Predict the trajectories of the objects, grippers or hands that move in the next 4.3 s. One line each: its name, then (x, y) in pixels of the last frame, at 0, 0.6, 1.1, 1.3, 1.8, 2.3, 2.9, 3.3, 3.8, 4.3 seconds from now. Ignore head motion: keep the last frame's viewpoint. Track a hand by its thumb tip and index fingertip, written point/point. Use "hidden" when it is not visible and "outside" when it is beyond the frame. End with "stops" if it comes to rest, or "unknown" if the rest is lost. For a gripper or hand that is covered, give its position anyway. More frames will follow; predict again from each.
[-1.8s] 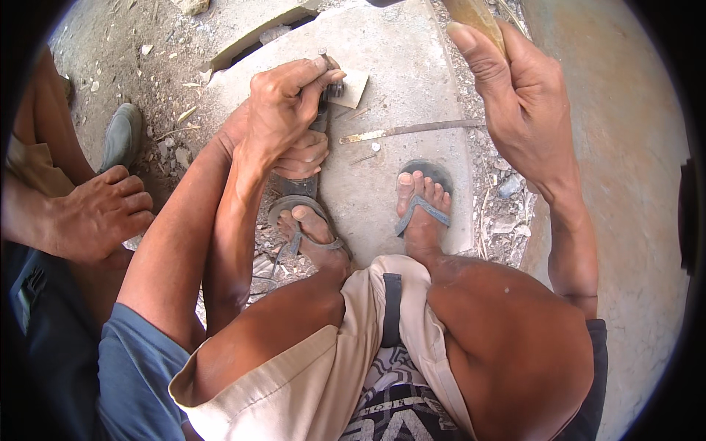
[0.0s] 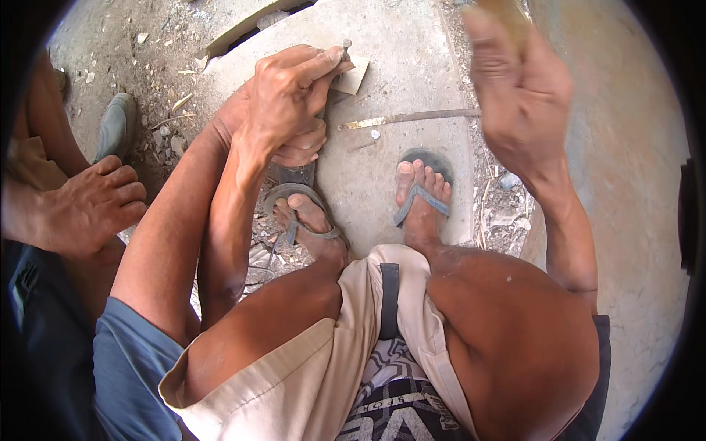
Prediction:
ball-peen hammer with wooden handle: (502, 13) (426, 11) (457, 11) (444, 20) (485, 17) (412, 37) (447, 31) (432, 31) (501, 34) (417, 45)
long steel nail: (345, 50) (339, 51) (330, 46) (334, 46) (347, 50) (340, 59) (332, 48) (336, 49) (341, 53) (343, 55)
right hand: (448, 19)/(436, 15) (428, 35)/(440, 48) (434, 36)/(427, 25) (433, 46)/(430, 40) (426, 54)/(437, 54) (419, 61)/(425, 55) (439, 59)/(444, 67) (425, 61)/(428, 64) (431, 22)/(438, 32) (420, 65)/(413, 51)

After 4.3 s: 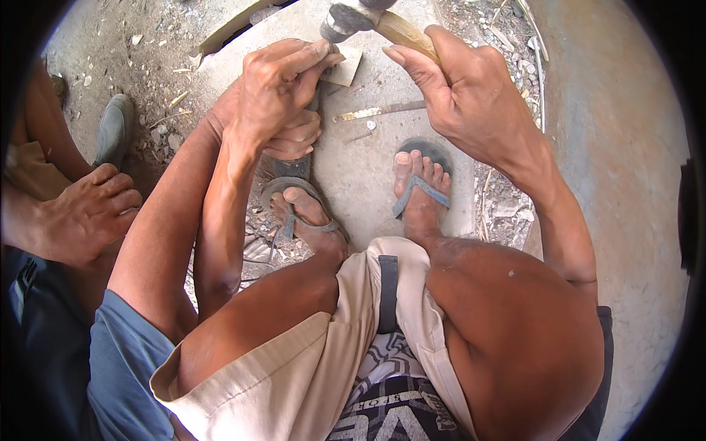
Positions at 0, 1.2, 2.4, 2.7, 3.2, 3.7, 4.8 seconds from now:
ball-peen hammer with wooden handle: (403, 33) (481, 18) (487, 13) (436, 10) outside (443, 5) (510, 0)
right hand: (406, 53)/(399, 40) (424, 41)/(410, 24) (429, 31)/(424, 16) (417, 39)/(435, 49) (437, 27)/(434, 13) (417, 34)/(425, 42) (441, 16)/(431, 0)

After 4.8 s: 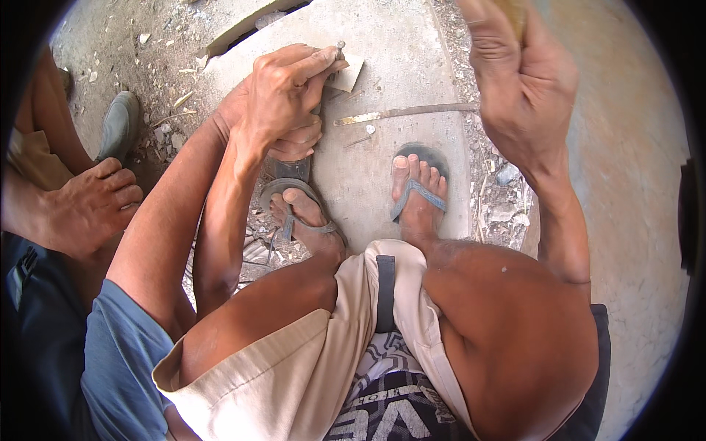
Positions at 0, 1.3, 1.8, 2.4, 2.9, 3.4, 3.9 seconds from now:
ball-peen hammer with wooden handle: (512, 11) (405, 34) (503, 2) (409, 37) (448, 5) (523, 7) (466, 12)
right hand: (449, 24)/(440, 10) (427, 60)/(442, 79) (466, 38)/(460, 53) (423, 66)/(441, 81) (448, 43)/(441, 47) (463, 44)/(448, 49) (465, 43)/(459, 59)

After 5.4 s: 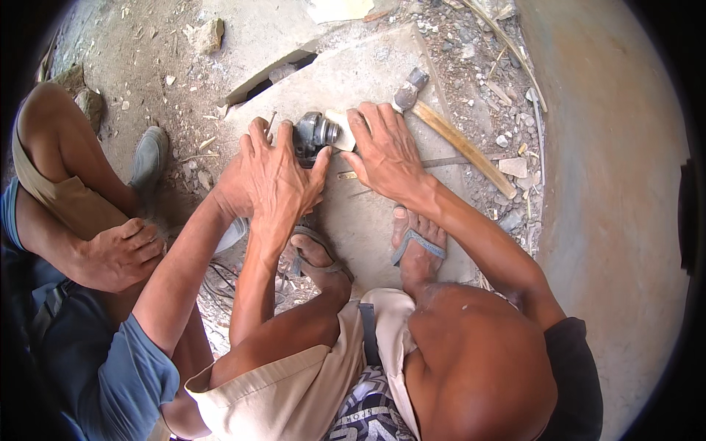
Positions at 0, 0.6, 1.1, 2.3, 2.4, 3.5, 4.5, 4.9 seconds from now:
long steel nail: (271, 121) (275, 121) hidden hidden hidden (270, 151) (265, 111) (263, 120)
black angle grinder: (308, 160) (298, 177) (289, 180) (302, 189) (301, 189) (304, 177) stops
small pale wooden block: (343, 131) (340, 128) (338, 131) (306, 114) stops
left hand: (323, 159)/(279, 125) (315, 155)/(280, 137) (298, 158)/(279, 135) (317, 153)/(277, 151) (316, 153)/(277, 151) (327, 162)/(285, 144) (266, 110)/(260, 96) (263, 116)/(261, 104)
right hand: (349, 155)/(351, 116) (346, 148)/(350, 118) (347, 149)/(351, 119) (325, 127)/(308, 103) (325, 126)/(307, 101) (346, 135)/(317, 100) (343, 151)/(341, 121) (329, 142)/(320, 123)

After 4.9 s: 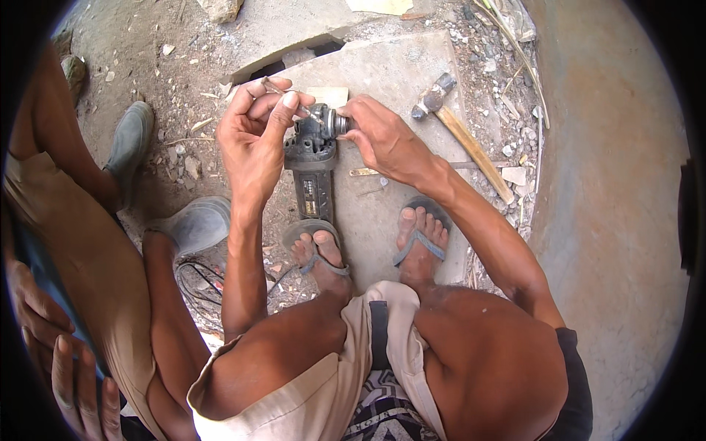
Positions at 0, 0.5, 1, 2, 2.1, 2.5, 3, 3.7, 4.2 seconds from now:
ball-peen hammer with wooden handle: (462, 136) (462, 136) (462, 136) (456, 118) (458, 118) (450, 118) (458, 114) (463, 113) (458, 124)
long steel nail: (291, 100) (308, 90) (319, 88) (322, 104) (322, 101) (320, 103) (350, 82) (347, 95) (352, 108)
left hand: (294, 95)/(289, 83) (315, 94)/(317, 82) (327, 97)/(330, 89) (334, 114)/(333, 104) (331, 113)/(332, 106) (330, 111)/(333, 110) (352, 100)/(348, 95) (347, 111)/(348, 110) (336, 119)/(351, 115)
right hand: (347, 136)/(341, 114) (343, 136)/(340, 114) (396, 136)/(401, 106) (454, 129)/(456, 120) (451, 130)/(452, 122) (448, 133)/(442, 128) (457, 131)/(447, 128) (461, 133)/(451, 126) (453, 146)/(445, 127)

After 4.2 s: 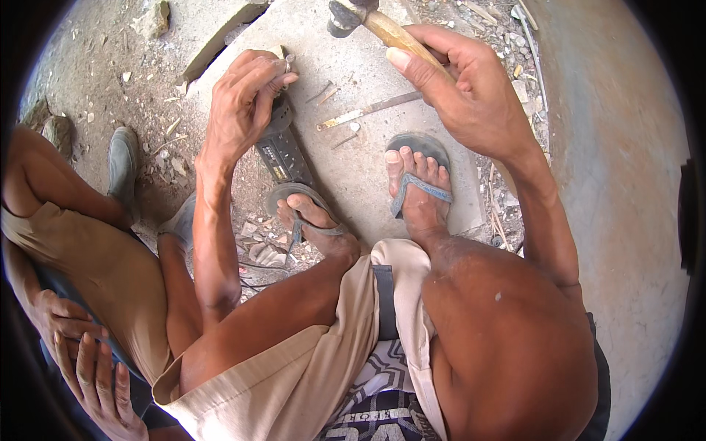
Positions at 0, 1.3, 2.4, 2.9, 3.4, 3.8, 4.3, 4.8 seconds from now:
ball-peen hammer with wooden handle: (397, 37) (380, 92) (405, 81) (397, 65) (398, 64) (385, 62) (363, 61) (379, 53)
long steel nail: (288, 63) hidden (252, 58) (280, 58) (290, 64) (284, 67) (275, 61) (265, 55)
left hand: (276, 79)/(288, 70) (279, 86)/(292, 76) (263, 69)/(268, 71) (277, 71)/(281, 68) (274, 75)/(287, 66) (272, 77)/(283, 74) (269, 79)/(281, 74) (266, 66)/(274, 68)
right hand: (393, 63)/(386, 46) (362, 105)/(384, 102) (385, 97)/(401, 101) (384, 85)/(401, 92) (382, 83)/(403, 95) (367, 83)/(392, 94) (352, 83)/(378, 89) (358, 76)/(385, 85)

